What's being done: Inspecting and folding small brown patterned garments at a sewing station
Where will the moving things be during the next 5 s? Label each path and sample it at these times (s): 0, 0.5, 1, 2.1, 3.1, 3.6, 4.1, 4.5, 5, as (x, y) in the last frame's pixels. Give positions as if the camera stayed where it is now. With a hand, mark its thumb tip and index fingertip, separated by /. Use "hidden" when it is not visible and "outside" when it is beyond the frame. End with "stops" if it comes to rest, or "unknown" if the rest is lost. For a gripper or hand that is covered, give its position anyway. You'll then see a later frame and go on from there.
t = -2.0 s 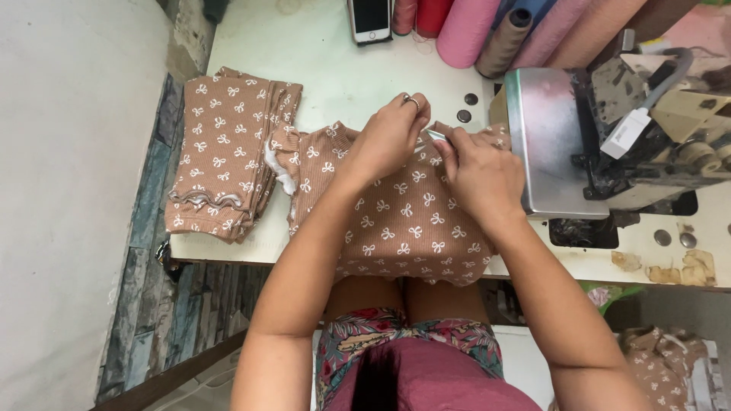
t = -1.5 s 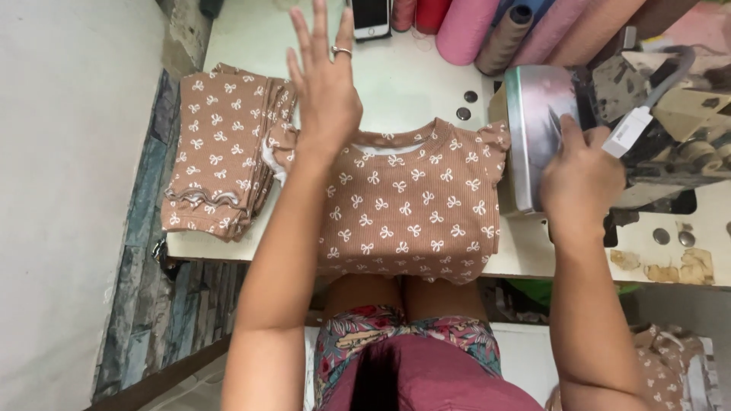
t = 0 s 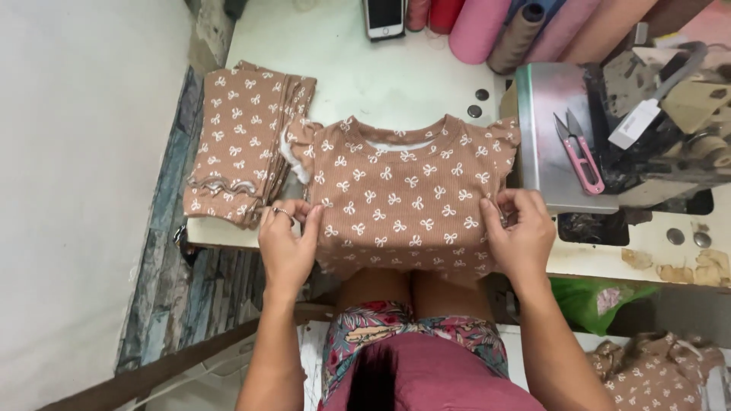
brown bow-print shirt: (405, 196) (404, 193) (405, 192) (402, 199) (381, 197) (373, 199) (364, 233) stops
left hand: (321, 209)/(310, 216) (308, 210)/(305, 227) (323, 251)/(295, 238) (301, 253)/(290, 239) (352, 123)/(346, 124) (344, 125)/(339, 126) (337, 122)/(330, 114) (253, 90)/(258, 76) (251, 95)/(245, 73)
right hand: (483, 202)/(498, 204) (490, 207)/(504, 224) (495, 246)/(524, 221) (495, 258)/(507, 253) (446, 122)/(456, 121) (438, 130)/(452, 122) (426, 151)/(447, 127) (428, 157)/(442, 125) (418, 158)/(432, 120)

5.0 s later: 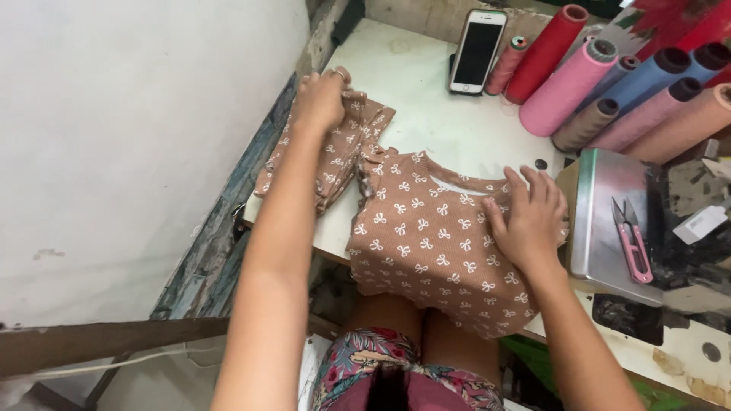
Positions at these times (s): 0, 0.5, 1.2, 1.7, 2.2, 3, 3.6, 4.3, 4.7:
brown bow-print shirt: (448, 242) (448, 242) (448, 242) (448, 242) (448, 242) (449, 286) (467, 297) (465, 217) (465, 217)
brown bow-print leggings: (320, 137) (300, 191) (522, 220) (469, 240) (467, 239) (472, 244) (472, 244) hidden hidden
left hand: (348, 108)/(349, 89) (300, 176)/(309, 177) (375, 247)/(381, 200) (404, 211)/(399, 182) (401, 208)/(395, 180) (370, 286)/(362, 286) (338, 331)/(335, 288) (467, 242)/(464, 206) (467, 254)/(456, 205)
right hand: (485, 201)/(507, 172) (322, 201)/(323, 144) (629, 202)/(697, 160) (524, 273)/(527, 233) (524, 280)/(542, 241) (532, 339)/(532, 339) (621, 400)/(614, 384) (491, 239)/(505, 216) (596, 364)/(599, 368)

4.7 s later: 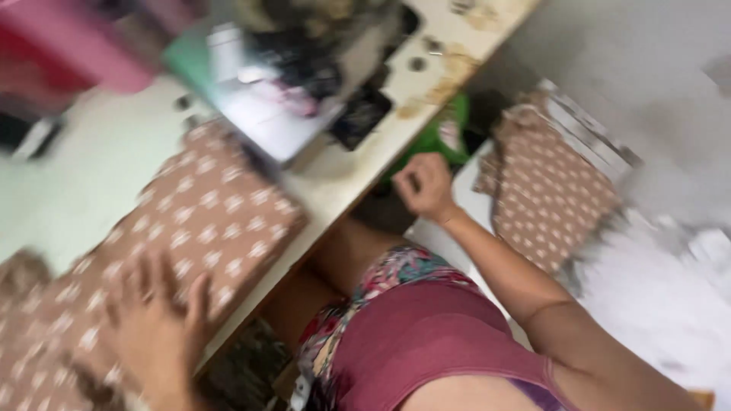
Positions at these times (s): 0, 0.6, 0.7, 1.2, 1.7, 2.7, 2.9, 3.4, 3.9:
brown bow-print shirt: (548, 188) (548, 188) (548, 188) (582, 192) (574, 189) outside outside outside outside
left hand: (206, 273)/(156, 246) (250, 283)/(218, 258) (249, 294)/(219, 271) (261, 299)/(238, 274) (300, 282)/(283, 254) (250, 309)/(255, 289) (211, 327)/(219, 325) (216, 387)/(220, 370) (277, 286)/(236, 231)
right hand: (400, 180)/(405, 180) (499, 185)/(512, 167) (492, 185)/(505, 178) (499, 195)/(510, 181) (590, 168)/(584, 172) (436, 190)/(424, 208) (391, 224)/(389, 205) (358, 208)/(350, 203) (281, 295)/(250, 276)

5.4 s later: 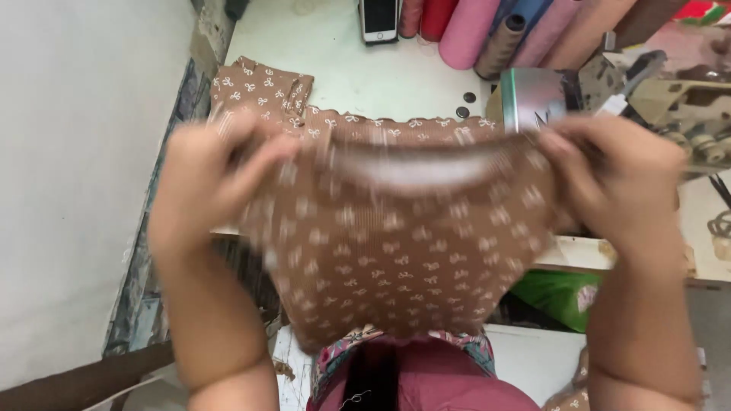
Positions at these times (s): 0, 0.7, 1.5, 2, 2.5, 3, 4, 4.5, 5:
brown bow-print shirt: (405, 234) (395, 177) (394, 171) (401, 182) stops
brown bow-print leggings: (257, 97) (257, 97) (257, 97) (257, 97) (257, 97) (244, 118) (247, 350) (376, 312) (430, 213)
left hand: (301, 155)/(297, 160) (329, 107)/(326, 108) (299, 142)/(283, 146) (314, 182)/(306, 191) (301, 179)/(287, 182) (267, 81)/(283, 74) (276, 344)/(277, 344) (330, 314)/(278, 251) (297, 241)/(347, 205)
right hand: (538, 142)/(544, 141) (465, 107)/(475, 106) (496, 163)/(511, 157) (494, 227)/(509, 205) (491, 226)/(507, 204) (527, 223)/(553, 198) (359, 284)/(286, 274) (384, 311)/(363, 289) (492, 197)/(480, 152)

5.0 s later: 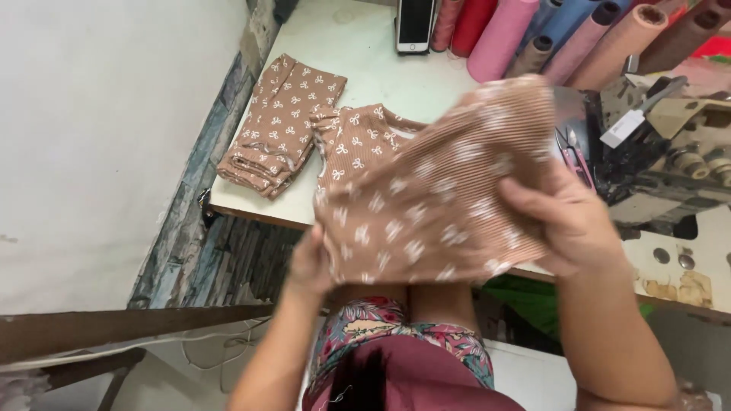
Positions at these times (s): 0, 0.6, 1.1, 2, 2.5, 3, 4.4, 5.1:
brown bow-print shirt: (371, 148) (371, 148) (371, 148) (371, 148) (409, 230) (423, 168) (421, 165) (419, 173)
brown bow-print leggings: (440, 200) (426, 189) (428, 189) (420, 190) (420, 190) hidden hidden hidden
left hand: (313, 216)/(362, 191) (356, 172)/(335, 143) (362, 167)/(350, 140) (334, 248)/(328, 244) (325, 314)/(326, 311) (298, 148)/(302, 147) (377, 199)/(404, 179) (363, 141)/(324, 135)
right hand: (498, 186)/(491, 144) (491, 194)/(492, 155) (487, 196)/(499, 152) (478, 271)/(475, 263) (464, 332)/(453, 326) (580, 183)/(565, 154) (475, 209)/(463, 195) (484, 183)/(490, 161)

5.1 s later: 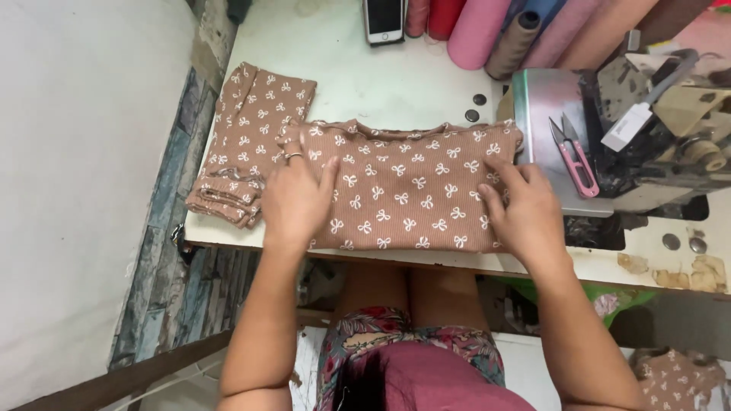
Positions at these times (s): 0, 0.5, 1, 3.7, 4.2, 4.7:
brown bow-print shirt: (409, 188) (408, 185) (410, 184) (358, 171) stops
brown bow-print shirt: (676, 382) (676, 382) (676, 382) outside (630, 353) (489, 370)
left hand: (343, 160)/(301, 154) (349, 176)/(319, 136) (345, 168)/(326, 133) (430, 275)/(435, 234) (518, 382)/(535, 346) (370, 344)/(366, 334)
right hand: (482, 189)/(486, 163) (483, 183)/(480, 164) (492, 177)/(484, 163) outside (545, 373)/(548, 369) (493, 361)/(476, 346)

